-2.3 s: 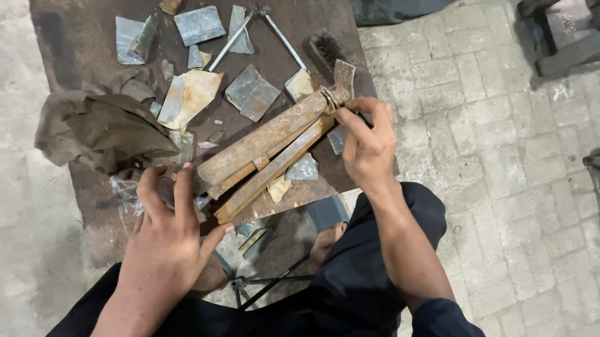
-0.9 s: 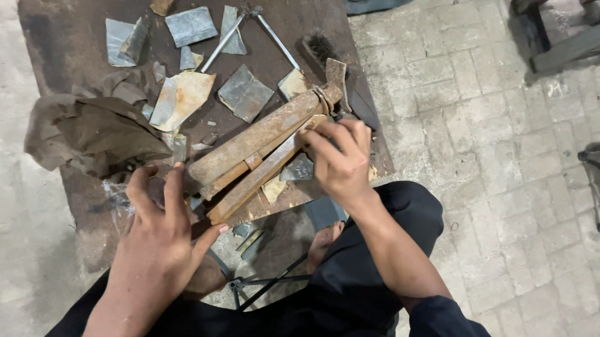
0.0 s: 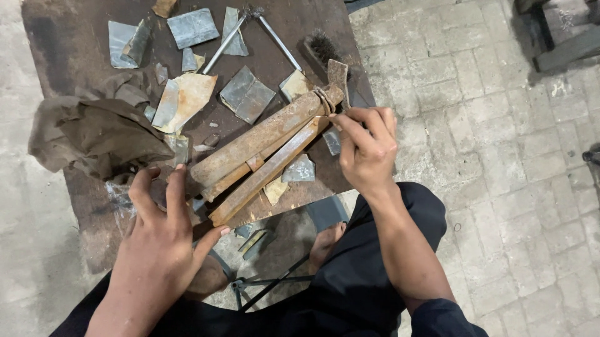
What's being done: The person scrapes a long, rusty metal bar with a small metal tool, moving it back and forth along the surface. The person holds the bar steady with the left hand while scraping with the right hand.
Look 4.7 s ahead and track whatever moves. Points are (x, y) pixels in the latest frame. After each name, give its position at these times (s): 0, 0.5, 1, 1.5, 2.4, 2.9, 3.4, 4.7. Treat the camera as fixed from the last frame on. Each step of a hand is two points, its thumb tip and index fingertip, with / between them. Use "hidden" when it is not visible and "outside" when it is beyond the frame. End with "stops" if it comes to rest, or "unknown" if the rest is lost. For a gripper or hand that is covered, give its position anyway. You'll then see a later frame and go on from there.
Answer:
small flat scraper piece: (334, 117) (314, 131) (326, 123) (318, 126) (328, 130) (316, 128) (322, 131) (317, 130)
right hand: (344, 117)/(334, 116) (329, 129)/(318, 131) (339, 121)/(328, 119) (334, 123)/(319, 123) (333, 130)/(331, 126) (318, 128)/(315, 126) (325, 133)/(319, 129) (325, 130)/(319, 130)

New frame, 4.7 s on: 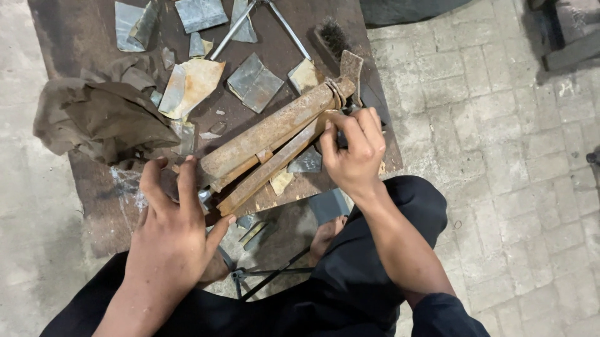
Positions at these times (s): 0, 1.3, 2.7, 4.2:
rusty metal bar assembly: (270, 146) (269, 146) (268, 146) (261, 137)
small flat scraper piece: (327, 119) (329, 117) (306, 139) (315, 120)
left hand: (231, 219)/(189, 165) (230, 218)/(189, 163) (231, 217)/(185, 161) (222, 212)/(184, 147)
right hand: (335, 119)/(330, 119) (334, 115)/(330, 113) (313, 138)/(311, 140) (321, 117)/(319, 115)

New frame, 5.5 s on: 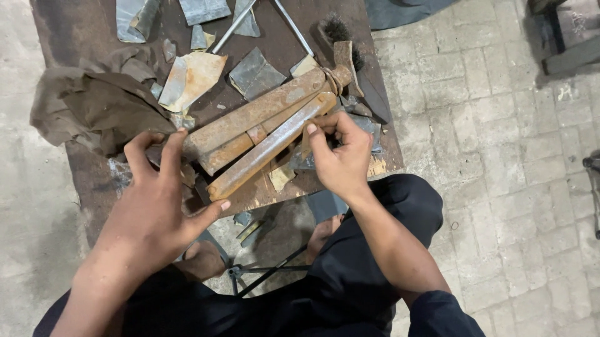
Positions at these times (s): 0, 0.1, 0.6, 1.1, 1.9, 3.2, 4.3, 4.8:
right hand: (315, 126)/(313, 129) (315, 121)/(313, 126) (316, 122)/(314, 124) (316, 124)/(315, 129) (326, 118)/(312, 115) (316, 123)/(305, 119) (310, 127)/(300, 125) (320, 128)/(304, 125)

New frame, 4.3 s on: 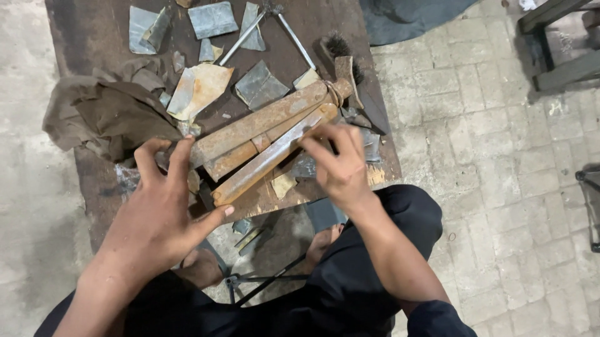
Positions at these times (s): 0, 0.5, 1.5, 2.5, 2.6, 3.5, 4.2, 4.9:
small flat scraper piece: (302, 142) (304, 142) (318, 133) (340, 110) (329, 122) (330, 123) (323, 129) (297, 146)
right hand: (313, 138)/(303, 135) (322, 139)/(306, 135) (326, 129)/(319, 130) (353, 110)/(342, 105) (337, 121)/(330, 124) (335, 124)/(331, 117) (330, 126)/(326, 127) (306, 144)/(300, 146)

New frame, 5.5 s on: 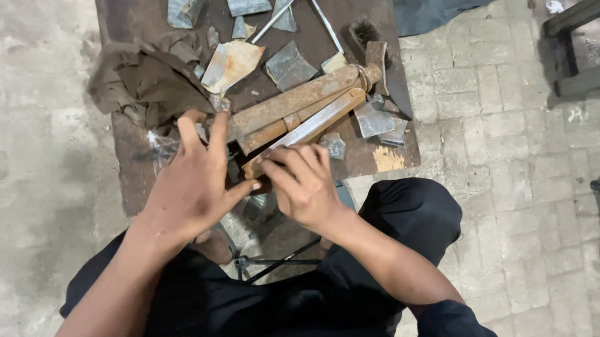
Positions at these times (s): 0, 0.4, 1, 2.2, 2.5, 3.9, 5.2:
small flat scraper piece: (262, 160) (255, 168) (267, 159) (254, 163) (248, 170) (268, 151) (271, 147)
left hand: (258, 182)/(227, 116) (255, 190)/(225, 119) (254, 190)/(222, 114) (247, 188)/(219, 111) (244, 189)/(218, 110) (249, 185)/(220, 112) (255, 188)/(220, 110)
right hand: (267, 166)/(264, 162) (269, 159)/(255, 164) (281, 155)/(265, 155) (281, 159)/(252, 166) (275, 170)/(247, 178) (284, 152)/(266, 153) (285, 146)/(269, 149)

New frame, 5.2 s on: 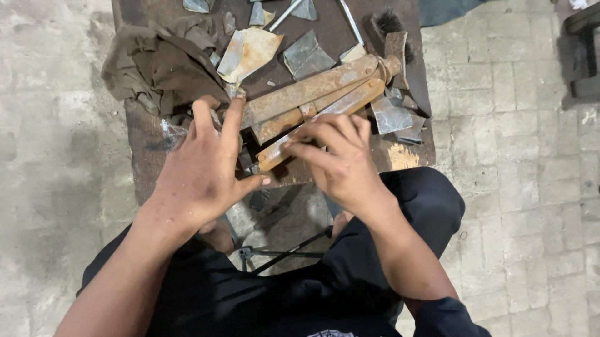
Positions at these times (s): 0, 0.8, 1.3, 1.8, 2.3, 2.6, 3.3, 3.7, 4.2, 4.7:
small flat scraper piece: (291, 144) (263, 170) (283, 150) (262, 167) (281, 152) (280, 155) (269, 161) (266, 161) (270, 159) (260, 170)
left hand: (271, 185)/(240, 103) (258, 185)/(239, 103) (265, 184)/(241, 105) (251, 185)/(240, 107) (264, 186)/(239, 106) (265, 186)/(240, 105) (263, 183)/(240, 104) (263, 185)/(239, 105) (263, 184)/(236, 102) (246, 188)/(240, 104)
right hand: (304, 143)/(288, 146) (281, 171)/(256, 177) (296, 147)/(275, 157) (282, 168)/(259, 174) (296, 150)/(271, 158) (292, 154)/(267, 159) (293, 152)/(269, 158) (281, 155)/(264, 161) (291, 150)/(263, 159) (268, 170)/(252, 173)

